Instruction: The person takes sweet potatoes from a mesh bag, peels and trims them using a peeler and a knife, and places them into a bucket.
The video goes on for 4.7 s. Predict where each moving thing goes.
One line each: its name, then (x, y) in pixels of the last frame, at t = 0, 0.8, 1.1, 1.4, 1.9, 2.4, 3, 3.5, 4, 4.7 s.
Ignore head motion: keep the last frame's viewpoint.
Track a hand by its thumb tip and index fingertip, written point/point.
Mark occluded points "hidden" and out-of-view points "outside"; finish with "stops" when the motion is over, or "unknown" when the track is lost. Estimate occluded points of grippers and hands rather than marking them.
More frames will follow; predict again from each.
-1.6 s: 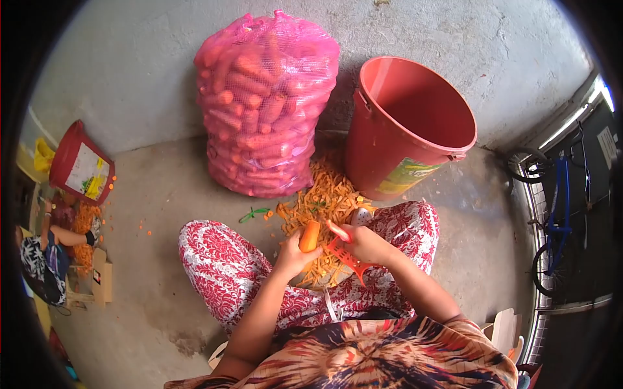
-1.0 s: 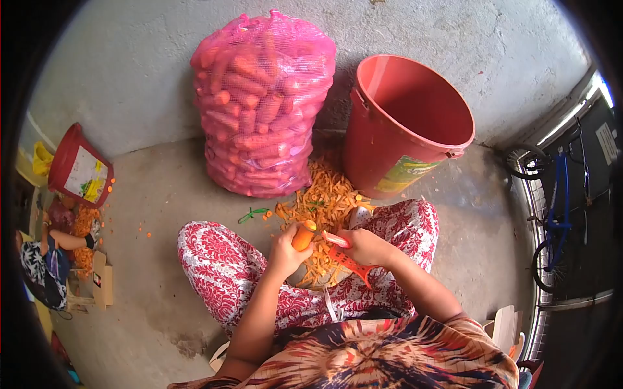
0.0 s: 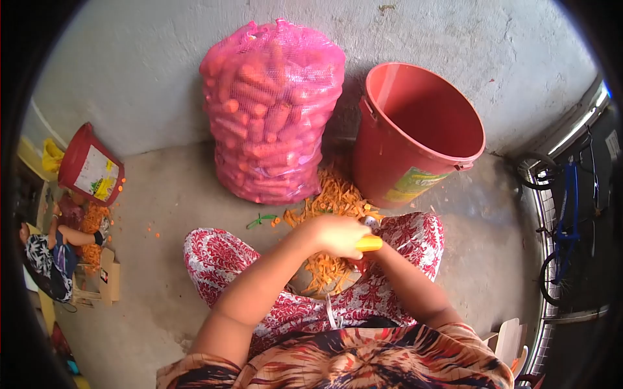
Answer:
orange plastic peeler: (358, 264) (373, 246) (440, 337) hidden hidden hidden hidden hidden hidden (374, 239)
red-handled knife: (346, 231) (366, 211) (431, 297) (452, 342) (446, 356) (440, 357) (437, 364) (446, 361) (426, 354) (391, 188)
left hand: (357, 258)/(365, 240) (327, 260)/(329, 259) (251, 251)/(258, 249) (257, 248)/(266, 247) (294, 260)/(304, 261) (397, 356)/(400, 355) (371, 360)/(371, 358) (352, 346)/(353, 344) (336, 346)/(347, 346) (246, 207)/(259, 206)
right hand: (346, 246)/(346, 244) (361, 229)/(359, 232) (425, 328)/(409, 326) (439, 367)/(430, 366) outside/(409, 385) (422, 384)/(417, 387) outside outside outside (376, 208)/(372, 211)

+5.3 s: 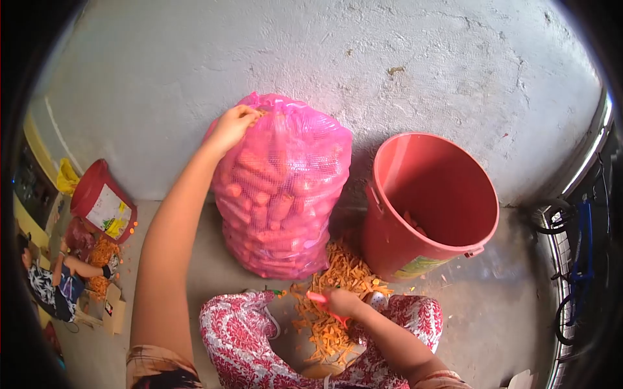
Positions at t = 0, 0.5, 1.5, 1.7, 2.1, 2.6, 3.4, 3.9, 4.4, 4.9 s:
short tapered sweet potato: hidden hidden hidden (283, 101) (283, 289) (312, 348) (322, 362) (315, 364) (321, 360) (311, 366)
orange plastic peeler: (336, 315) (330, 312) (329, 307) (335, 307) (339, 302) (348, 324) (329, 338) (319, 346) (324, 343) (376, 291)
red-handled knife: (314, 297) (309, 296) (311, 293) (314, 285) (343, 264) (392, 285) (359, 303) (351, 315) (355, 310) (413, 257)
left hand: (256, 115)/(260, 116) (303, 127)/(297, 124) (304, 117)/(301, 119) (280, 96)/(282, 97) (260, 279)/(288, 273) (307, 340)/(318, 334) (309, 341)/(329, 348) (304, 343)/(325, 345) (310, 344)/(330, 343) (303, 345)/(321, 354)
right hand: (324, 305)/(325, 300) (317, 303)/(321, 298) (320, 300)/(323, 294) (323, 297)/(326, 293) (333, 282)/(336, 283) (362, 296)/(359, 294) (344, 309)/(344, 309) (331, 318)/(332, 318) (336, 314)/(337, 315) (394, 267)/(392, 269)

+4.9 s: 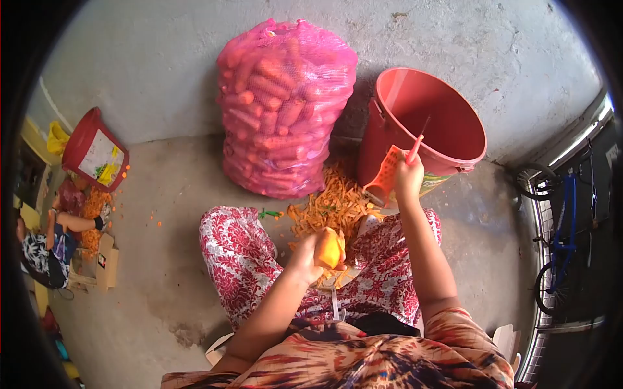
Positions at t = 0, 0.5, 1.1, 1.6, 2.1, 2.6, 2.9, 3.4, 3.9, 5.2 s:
short tapered sweet potato: (329, 249) (332, 235) (334, 238) (338, 243) (337, 246) (341, 238) (341, 240) (341, 242) (333, 237) (343, 238)
orange plastic peeler: (385, 177) (337, 208) (360, 188) (362, 185) (367, 187) (346, 209) (380, 178) (348, 212) (366, 192) (351, 211)
red-handled knife: (417, 145) (366, 170) (396, 151) (392, 152) (411, 151) (378, 170) (413, 152) (383, 173) (407, 153) (387, 174)
left hand: (320, 224)/(339, 235) (320, 210)/(339, 211) (327, 217)/(346, 226) (328, 221)/(350, 234) (329, 221)/(353, 232) (330, 213)/(349, 219) (328, 219)/(352, 231) (328, 214)/(347, 214) (327, 217)/(345, 219) (332, 214)/(352, 219)
right hand: (400, 153)/(398, 156) (345, 176)/(345, 177) (372, 157)/(369, 161) (373, 160)/(372, 163) (384, 156)/(381, 159) (358, 177)/(357, 178) (395, 153)/(392, 155) (356, 180)/(356, 180) (380, 160)/(376, 162) (360, 180)/(361, 179)

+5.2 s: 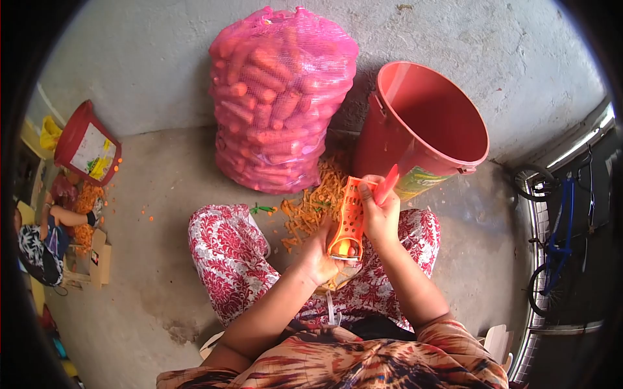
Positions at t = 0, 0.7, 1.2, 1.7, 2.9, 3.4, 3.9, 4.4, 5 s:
short tapered sweet potato: (340, 245) (335, 245) (336, 254) (332, 243) (334, 251) (326, 244) (314, 231) (302, 222) (305, 227)
orange plastic peeler: (349, 218) (358, 212) (356, 200) (346, 219) (342, 218) (363, 200) (362, 232) (334, 263) (337, 265)
red-handled knife: (389, 179) (399, 168) (394, 163) (386, 180) (373, 177) (398, 165) (380, 195) (321, 233) (324, 236)
left hand: (329, 219)/(350, 225) (325, 222)/(346, 228) (330, 230)/(347, 240) (322, 219)/(341, 221) (322, 221)/(339, 228) (317, 226)/(327, 231) (327, 240)/(316, 222) (313, 233)/(304, 218) (316, 245)/(314, 233)
right hand: (361, 184)/(361, 183) (369, 174)/(366, 176) (370, 169)/(368, 171) (358, 185)/(358, 186) (350, 183)/(351, 184) (376, 171)/(374, 174) (363, 202)/(361, 205) (329, 248)/(326, 242) (332, 245)/(335, 239)

